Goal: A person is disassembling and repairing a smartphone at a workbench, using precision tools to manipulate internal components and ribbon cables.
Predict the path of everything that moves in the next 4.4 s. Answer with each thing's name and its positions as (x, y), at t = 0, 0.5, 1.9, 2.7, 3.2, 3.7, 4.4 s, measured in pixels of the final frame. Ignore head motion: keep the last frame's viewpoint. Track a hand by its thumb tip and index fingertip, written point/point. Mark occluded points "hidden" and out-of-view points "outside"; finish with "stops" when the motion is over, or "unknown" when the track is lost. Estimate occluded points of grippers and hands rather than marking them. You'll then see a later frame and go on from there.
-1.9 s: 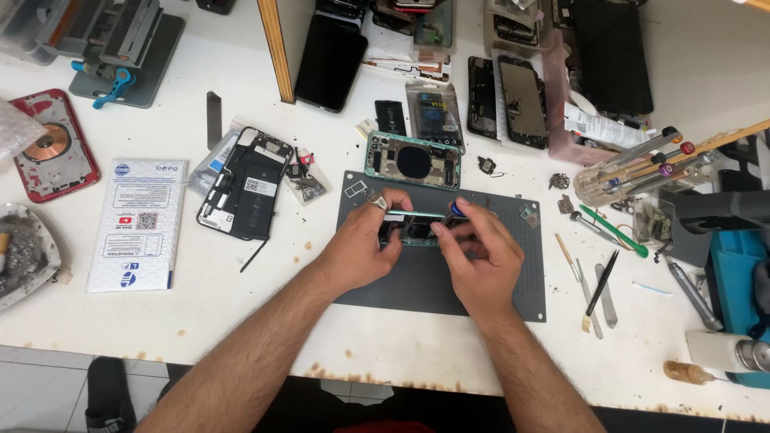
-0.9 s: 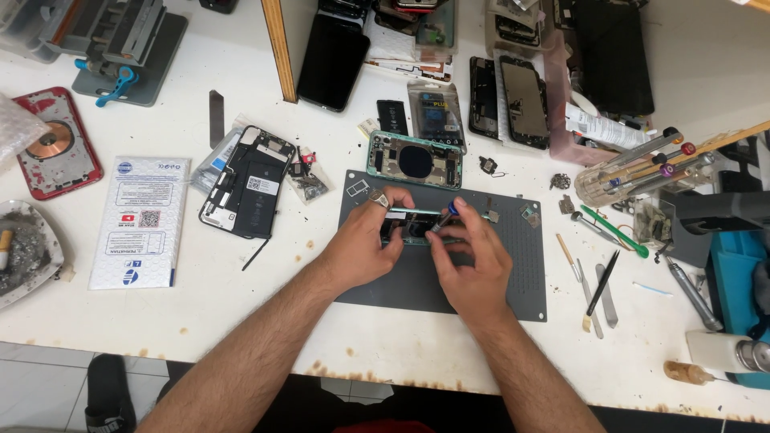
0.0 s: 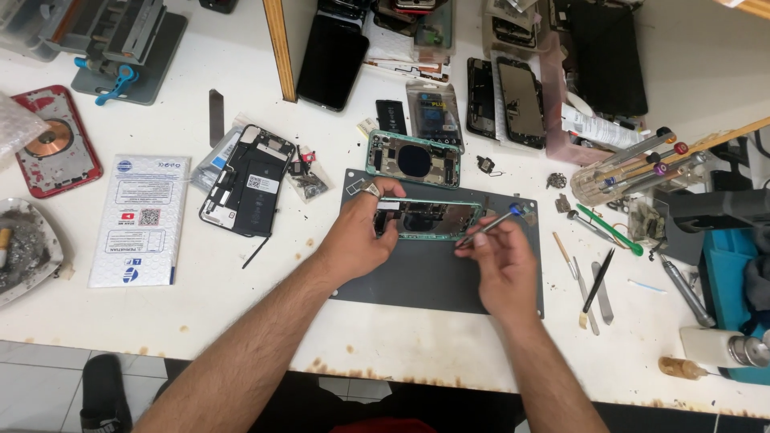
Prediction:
blue-capped precision screwdriver: (488, 227) (479, 230) (433, 214) stops
right hand: (481, 237)/(480, 219) (475, 239)/(474, 222) (423, 226)/(449, 188) (430, 222)/(441, 190) (438, 223)/(442, 197) (438, 219)/(445, 189) (436, 223)/(445, 191)

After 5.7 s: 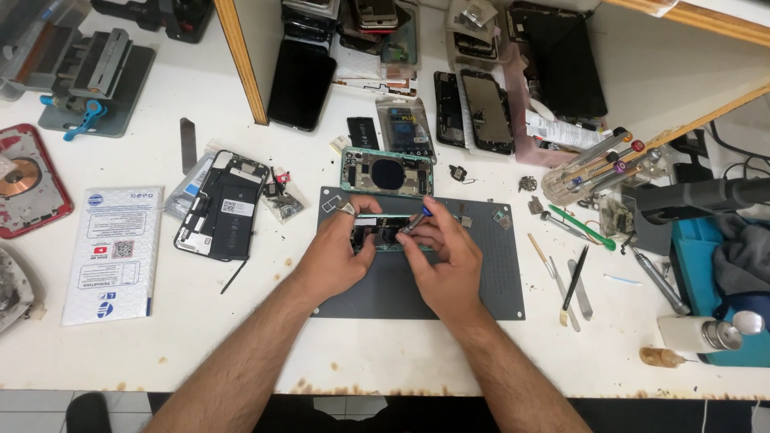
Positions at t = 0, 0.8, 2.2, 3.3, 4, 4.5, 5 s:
blue-capped precision screwdriver: (415, 223) (412, 225) (455, 249) (529, 279) stops
black tweezers: (575, 277) (575, 277) (575, 277) (572, 261) (568, 267) (561, 255) (442, 275)
right hand: (407, 238)/(429, 198) (405, 238)/(426, 201) (456, 257)/(453, 241) (574, 275)/(585, 260) (578, 281)/(568, 261) (545, 259)/(539, 243) (430, 284)/(431, 268)

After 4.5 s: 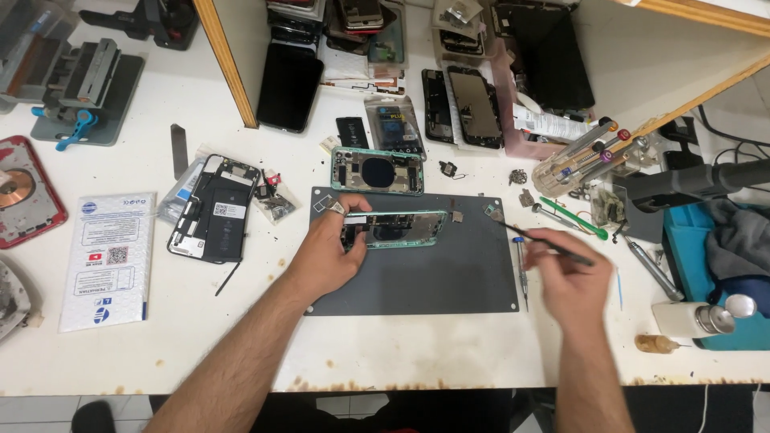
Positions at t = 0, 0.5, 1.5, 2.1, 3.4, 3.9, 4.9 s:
green phone housing with logic board: (391, 230) (390, 228) (391, 229) (391, 228) (374, 223) (263, 224) (107, 294)
black tweezers: (550, 245) (433, 269) (417, 273) (417, 272) (439, 276) stops
left hand: (360, 240)/(369, 214) (358, 237)/(367, 211) (359, 233)/(366, 206) (359, 232)/(366, 206) (346, 232)/(351, 204) (243, 256)/(229, 214) (46, 301)/(37, 268)
right hand: (536, 250)/(530, 234) (423, 278)/(423, 263) (400, 267)/(394, 257) (400, 267)/(395, 257) (418, 269)/(413, 262) stops

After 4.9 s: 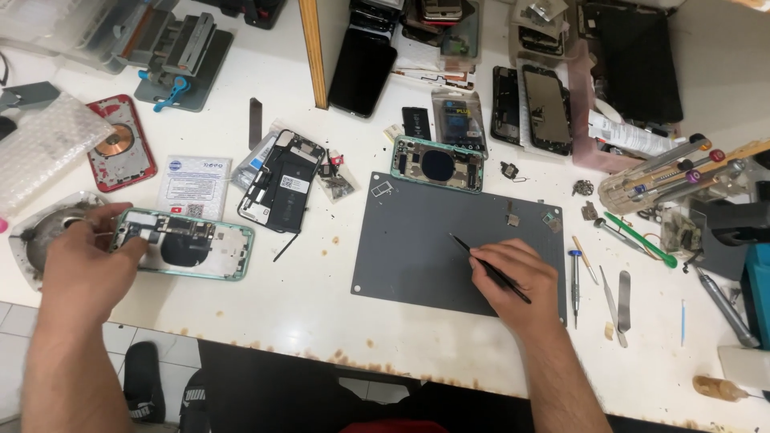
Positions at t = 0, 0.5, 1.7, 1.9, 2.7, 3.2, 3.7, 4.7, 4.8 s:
green phone housing with logic board: (183, 245) (206, 242) (198, 244) stops
green phone housing with round opening: (437, 165) (437, 165) (445, 164) (450, 171) (453, 217) stops
black tweezers: (493, 271) (495, 270) (502, 270) (511, 272) (483, 277) (475, 277) (470, 273) (474, 268) (474, 269)
left hand: (135, 243)/(130, 214) (167, 233)/(144, 212) (415, 193)/(421, 151) (416, 200)/(421, 155) (415, 235)/(437, 197) (418, 238)/(439, 203) (420, 233)/(440, 203) stops
right hand: (472, 263)/(469, 255) (473, 261)/(471, 255) (481, 257)/(479, 250) (488, 258)/(487, 251) (462, 264)/(458, 257) (453, 262)/(449, 255) (451, 261)/(445, 255) (453, 259)/(449, 248) (454, 259)/(448, 247)

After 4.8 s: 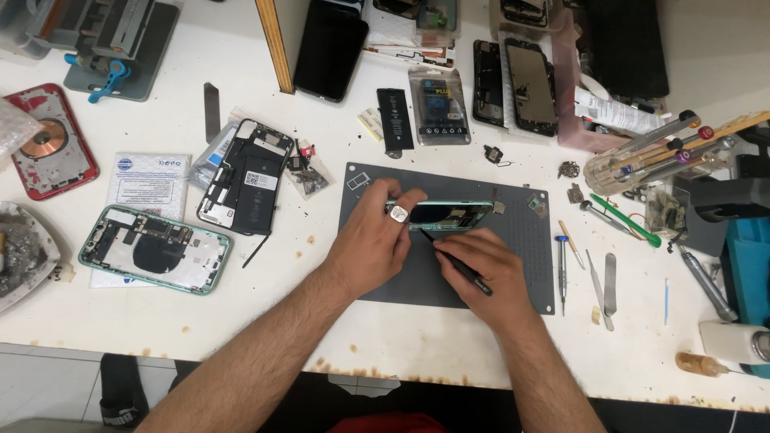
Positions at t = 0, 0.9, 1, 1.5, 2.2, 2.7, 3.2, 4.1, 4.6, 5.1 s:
blue-capped precision screwdriver: (562, 272) (562, 272) (562, 272) (562, 272) (562, 272) (562, 272) (561, 267) (560, 260) (544, 225) (497, 245)
black tweezers: (460, 265) (463, 264) (463, 264) (464, 264) (643, 289) (677, 306) (593, 271) (610, 251) stops
right hand: (438, 255)/(431, 243) (439, 254)/(436, 244) (438, 255)/(435, 244) (439, 256)/(435, 245) (563, 268)/(566, 255) (594, 280)/(602, 266) (552, 253)/(553, 232) (561, 267)/(564, 254) (537, 243)/(526, 222) (485, 251)/(489, 238)

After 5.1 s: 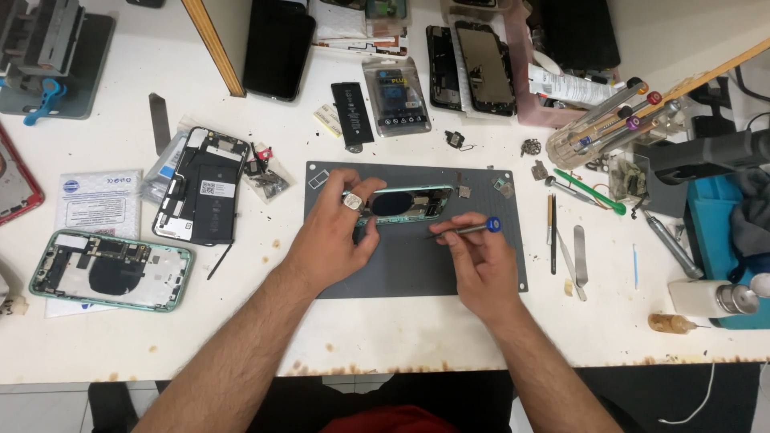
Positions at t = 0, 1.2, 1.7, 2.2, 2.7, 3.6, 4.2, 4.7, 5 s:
blue-capped precision screwdriver: (464, 230) (529, 207) (526, 206) (522, 205) (520, 207) (520, 208) (435, 206) (427, 202) (414, 206)
right hand: (451, 237)/(454, 223) (509, 215)/(517, 191) (511, 210)/(522, 189) (508, 209)/(518, 189) (506, 210)/(517, 190) (506, 211)/(516, 191) (427, 219)/(443, 175) (417, 217)/(465, 164) (411, 215)/(428, 180)

